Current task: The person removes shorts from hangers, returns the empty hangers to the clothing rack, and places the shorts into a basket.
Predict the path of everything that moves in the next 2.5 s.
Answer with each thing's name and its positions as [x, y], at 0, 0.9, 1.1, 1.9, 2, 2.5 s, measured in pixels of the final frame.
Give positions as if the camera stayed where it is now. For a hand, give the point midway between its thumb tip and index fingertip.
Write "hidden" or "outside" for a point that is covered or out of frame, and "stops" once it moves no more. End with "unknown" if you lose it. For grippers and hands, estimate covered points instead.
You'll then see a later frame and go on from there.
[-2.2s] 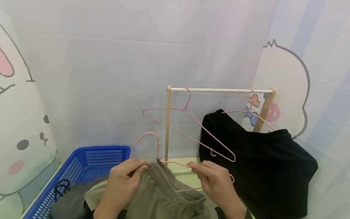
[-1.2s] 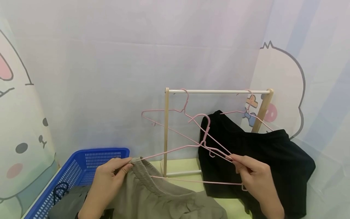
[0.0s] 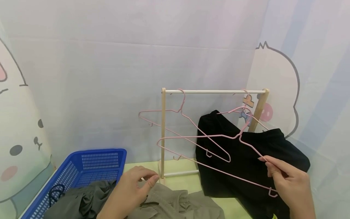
pink wire hanger: [232, 155] [237, 160] [241, 161] [270, 138] [280, 131] [240, 122]
left hand: [162, 177] [158, 133] [163, 129] [169, 132] stops
right hand: [265, 159] [274, 165] [279, 167] [318, 146] [327, 140] [260, 118]

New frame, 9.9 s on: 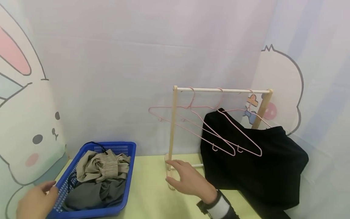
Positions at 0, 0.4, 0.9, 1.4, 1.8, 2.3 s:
left hand: [56, 187] [113, 158] [167, 135] [176, 133] stops
right hand: [168, 169] [190, 184] [205, 191] [213, 195] [244, 166] [276, 127]

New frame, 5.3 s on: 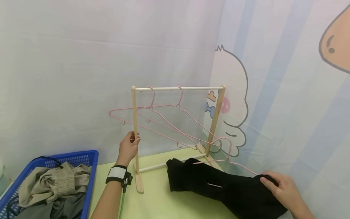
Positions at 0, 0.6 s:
black shorts: [227, 189] [199, 193]
pink wire hanger: [225, 174] [198, 177]
right hand: [259, 177] [231, 171]

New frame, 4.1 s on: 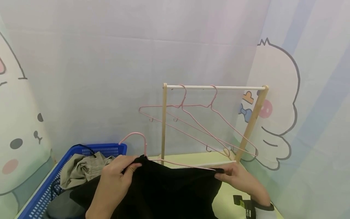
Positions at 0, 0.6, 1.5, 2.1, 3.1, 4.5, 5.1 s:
black shorts: [159, 192] [156, 190] [155, 190] [151, 192] [156, 194] [158, 195] [177, 203]
pink wire hanger: [150, 172] [148, 171] [143, 168] [145, 170] [160, 174] [238, 162] [237, 158]
left hand: [143, 160] [140, 160] [135, 158] [140, 159] [155, 165] [144, 163] [178, 180]
right hand: [214, 174] [220, 178] [219, 185] [215, 178] [187, 167] [273, 164] [270, 161]

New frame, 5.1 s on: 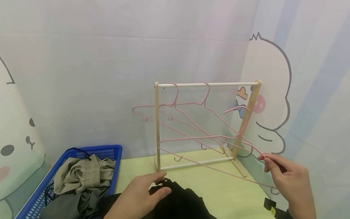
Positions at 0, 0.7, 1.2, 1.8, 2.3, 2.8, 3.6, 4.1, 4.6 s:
pink wire hanger: [231, 155] [236, 156] [274, 144] [298, 125] [280, 127] [242, 118] [233, 123] [231, 124] [228, 122]
left hand: [172, 180] [161, 166] [157, 132] [163, 130] [163, 131] [163, 131] [163, 131] [163, 130] [141, 136]
right hand: [264, 157] [270, 158] [315, 146] [347, 125] [311, 124] [263, 113] [253, 120] [253, 122] [243, 120]

